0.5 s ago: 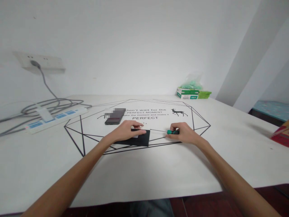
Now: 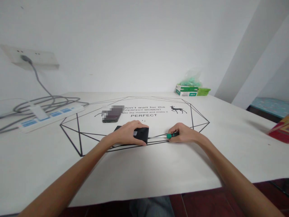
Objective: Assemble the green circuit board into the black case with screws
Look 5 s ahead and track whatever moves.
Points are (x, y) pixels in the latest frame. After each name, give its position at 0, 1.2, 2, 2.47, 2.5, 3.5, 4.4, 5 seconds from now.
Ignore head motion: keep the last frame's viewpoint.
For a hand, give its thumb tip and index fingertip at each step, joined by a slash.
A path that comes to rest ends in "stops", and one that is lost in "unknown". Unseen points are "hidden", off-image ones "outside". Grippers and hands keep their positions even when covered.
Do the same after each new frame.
left hand: (146, 145)/(149, 129) (147, 145)/(149, 129) (146, 142)/(147, 126) (146, 142)/(147, 126) (146, 142)/(146, 127) (146, 142)/(146, 127) (146, 142)/(146, 127) (148, 142)/(150, 138)
right hand: (171, 140)/(173, 143) (169, 141)/(172, 143) (164, 134)/(170, 136) (165, 140)/(172, 136) (165, 140)/(172, 136) (164, 135)/(173, 139) (164, 139)/(175, 138) (164, 138)/(173, 140)

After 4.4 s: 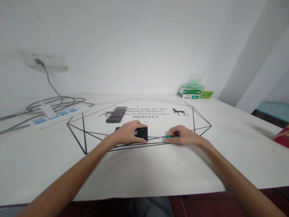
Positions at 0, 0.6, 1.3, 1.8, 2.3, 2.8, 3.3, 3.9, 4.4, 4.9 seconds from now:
green and black screwdriver: (171, 137) (169, 136) (168, 136) (167, 135) (168, 136) (168, 134) (169, 134) (169, 132) (173, 125) (172, 129)
left hand: (147, 143)/(148, 128) (149, 143)/(152, 139) (149, 142)/(150, 140) (149, 142)/(150, 140) (149, 142)/(150, 140) (150, 143)/(150, 138) (150, 134)/(150, 136) (143, 123)/(145, 123) (142, 135)/(142, 125) (139, 132)/(141, 124)
right hand: (165, 141)/(176, 140) (165, 139)/(174, 142) (165, 141)/(175, 140) (165, 137)/(171, 140) (165, 141)/(170, 137) (164, 139)/(174, 136) (165, 139)/(173, 137) (165, 137)/(174, 136) (169, 128)/(175, 128) (168, 129)/(174, 129)

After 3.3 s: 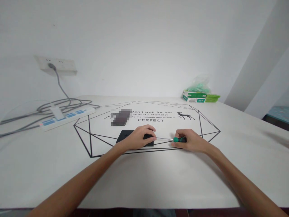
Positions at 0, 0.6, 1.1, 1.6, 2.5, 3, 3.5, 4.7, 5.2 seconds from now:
green and black screwdriver: (178, 140) (178, 138) (181, 130) (180, 134) (176, 136) (176, 136) (176, 136) (179, 133) (171, 123)
black case cover: (135, 138) (137, 139) (136, 138) (138, 134) (139, 121) (157, 113) (163, 119) (157, 122) (157, 122)
green circuit board on metal base: hidden hidden hidden hidden (130, 124) (135, 123) (140, 149) (151, 145) (149, 145)
left hand: (156, 138)/(155, 140) (149, 127)/(151, 127) (147, 139)/(147, 129) (145, 136)/(146, 127) (138, 113)/(138, 113) (138, 112)/(140, 114) (152, 145)/(151, 143) (156, 156)/(161, 139) (155, 145)/(157, 134)
right hand: (171, 144)/(180, 142) (171, 142)/(181, 141) (175, 132)/(181, 133) (174, 133)/(180, 133) (141, 124)/(151, 131) (160, 114)/(167, 122) (166, 117)/(170, 125) (174, 133)/(181, 131) (174, 113)/(173, 115)

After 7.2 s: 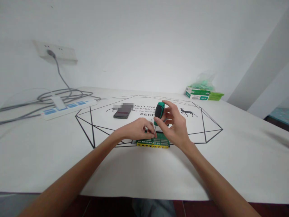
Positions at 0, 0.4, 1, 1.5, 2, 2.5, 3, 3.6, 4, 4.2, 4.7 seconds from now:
left hand: (153, 137)/(155, 140) (153, 137)/(155, 141) (154, 139)/(154, 139) (150, 150)/(153, 132) (156, 146)/(159, 132) (159, 133)/(161, 133) (159, 134)/(162, 135) (159, 135)/(160, 135) (159, 134)/(158, 135) (160, 133)/(160, 134) (160, 133)/(161, 133)
right hand: (156, 119)/(161, 102) (155, 120)/(160, 102) (150, 125)/(153, 118) (152, 125)/(157, 124) (155, 122)/(157, 123) (155, 121)/(157, 124) (154, 121)/(155, 122) (154, 123)/(154, 122) (156, 120)/(156, 123) (155, 121)/(157, 124) (155, 123)/(155, 120)

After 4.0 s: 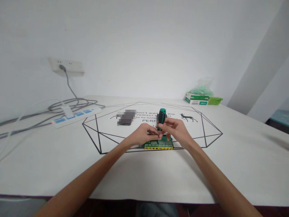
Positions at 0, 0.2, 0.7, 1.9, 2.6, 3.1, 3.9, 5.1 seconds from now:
green and black screwdriver: (162, 119) (161, 119) (163, 119) (165, 119) (166, 119) (167, 119) (167, 119) (181, 113)
left hand: (161, 139)/(161, 140) (162, 138)/(162, 139) (162, 138)/(163, 138) (162, 138)/(162, 142) (162, 140)/(162, 141) (163, 142)/(163, 141) (161, 140)/(162, 141) (149, 125)/(150, 126)
right hand: (158, 126)/(158, 128) (157, 127)/(159, 129) (158, 129)/(157, 125) (158, 127)/(157, 124) (157, 126)/(156, 125) (157, 125)/(157, 126) (158, 125)/(158, 127) (174, 111)/(172, 118)

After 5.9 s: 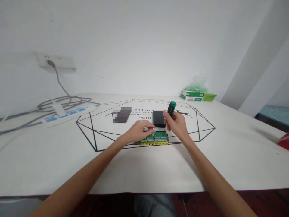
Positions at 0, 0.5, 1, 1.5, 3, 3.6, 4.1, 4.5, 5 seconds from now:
left hand: (155, 131)/(156, 129) (158, 138)/(157, 133) (156, 133)/(158, 133) (165, 130)/(165, 131) stops
right hand: (163, 111)/(166, 121) (161, 113)/(165, 122) (160, 114)/(163, 122) (160, 118)/(165, 118) (160, 116)/(163, 122) stops

